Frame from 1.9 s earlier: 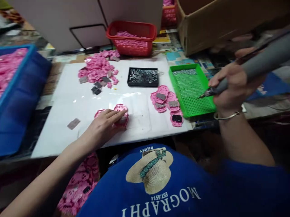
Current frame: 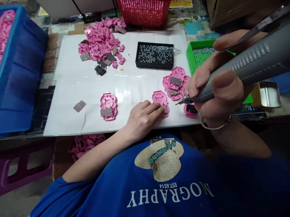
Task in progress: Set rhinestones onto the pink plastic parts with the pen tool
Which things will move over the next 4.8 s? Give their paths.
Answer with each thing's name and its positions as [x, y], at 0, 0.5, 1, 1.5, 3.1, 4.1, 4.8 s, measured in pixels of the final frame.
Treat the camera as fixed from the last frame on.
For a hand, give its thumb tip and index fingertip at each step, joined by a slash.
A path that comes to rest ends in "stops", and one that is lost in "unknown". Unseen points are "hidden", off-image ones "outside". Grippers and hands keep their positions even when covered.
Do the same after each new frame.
gray electric pen tool: [248, 64] [235, 65] [223, 64] outside hidden [229, 67] [260, 42]
pink plastic shell: [160, 104] [159, 103] [158, 103] [171, 103] [166, 105] [163, 105] [166, 110]
left hand: [163, 113]/[165, 109] [164, 112]/[165, 108] [165, 112]/[164, 109] [164, 114]/[168, 111] [168, 115]/[169, 111] [169, 116]/[168, 113] [168, 115]/[165, 115]
right hand: [211, 76]/[222, 46] [198, 77]/[203, 54] [179, 80]/[182, 58] outside unknown

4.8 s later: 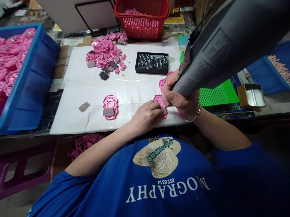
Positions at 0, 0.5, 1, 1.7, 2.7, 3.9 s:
gray electric pen tool: [220, 51] outside outside outside hidden [225, 61]
left hand: [164, 113]/[162, 114] [163, 113]/[163, 111] [163, 110]/[164, 109] [163, 111]/[165, 109] [158, 109]/[160, 106] [157, 110]/[160, 104]
right hand: [163, 100]/[164, 85] [238, 45]/[244, 25] [257, 41]/[286, 21] [256, 44]/[267, 37] unknown

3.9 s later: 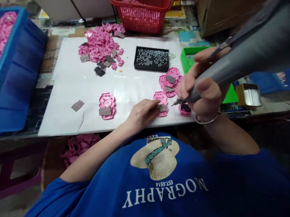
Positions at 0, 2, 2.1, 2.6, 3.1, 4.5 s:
gray electric pen tool: [240, 60] [266, 54] [234, 62] [193, 71] hidden outside
left hand: [157, 110]/[160, 104] [158, 113]/[160, 99] [157, 113]/[160, 99] [157, 113]/[160, 99] [158, 113]/[160, 101] [158, 111]/[159, 96]
right hand: [195, 82]/[199, 60] [262, 30]/[262, 7] [198, 65]/[211, 34] [163, 92]/[166, 73] unknown

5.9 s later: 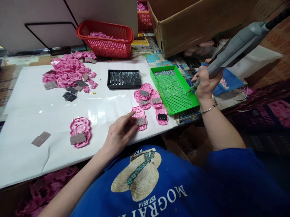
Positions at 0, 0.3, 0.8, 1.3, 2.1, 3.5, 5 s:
gray electric pen tool: [231, 52] [237, 50] [162, 86] [145, 88] [135, 94] [136, 87] [205, 70]
pink plastic shell: [140, 118] [140, 118] [140, 119] [140, 119] [138, 120] [140, 120] [149, 97]
pink plastic shell: [81, 132] [81, 132] [81, 132] [81, 132] [81, 132] [81, 132] [90, 130]
left hand: [137, 126]/[136, 112] [137, 126]/[136, 112] [136, 126]/[136, 110] [137, 126]/[135, 109] [134, 125]/[134, 111] [140, 126]/[133, 107] [96, 141]/[89, 119]
right hand: [200, 67]/[207, 63] [202, 64]/[210, 60] [152, 87]/[150, 74] [128, 103]/[130, 88] [121, 107]/[120, 92] [111, 115]/[118, 103] [192, 70]/[195, 57]

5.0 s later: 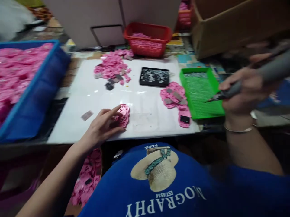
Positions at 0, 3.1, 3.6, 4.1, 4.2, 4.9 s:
gray electric pen tool: [265, 74] hidden hidden [214, 90] [209, 87] [198, 84]
pink plastic shell: [122, 116] [160, 113] stops
small gray plate: hidden [121, 122] [167, 115] [166, 114] stops
left hand: [126, 126]/[124, 105] [122, 125]/[123, 121] [166, 119]/[165, 115] [165, 120]/[164, 116] stops

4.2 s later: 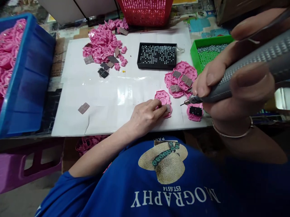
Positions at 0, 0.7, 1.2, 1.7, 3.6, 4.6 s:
gray electric pen tool: hidden [227, 61] [220, 61] hidden [249, 72] [222, 71]
left hand: [168, 112]/[165, 108] [169, 112]/[166, 109] [169, 112]/[165, 112] [167, 113]/[169, 110] [163, 110]/[169, 100] [164, 110]/[169, 104]

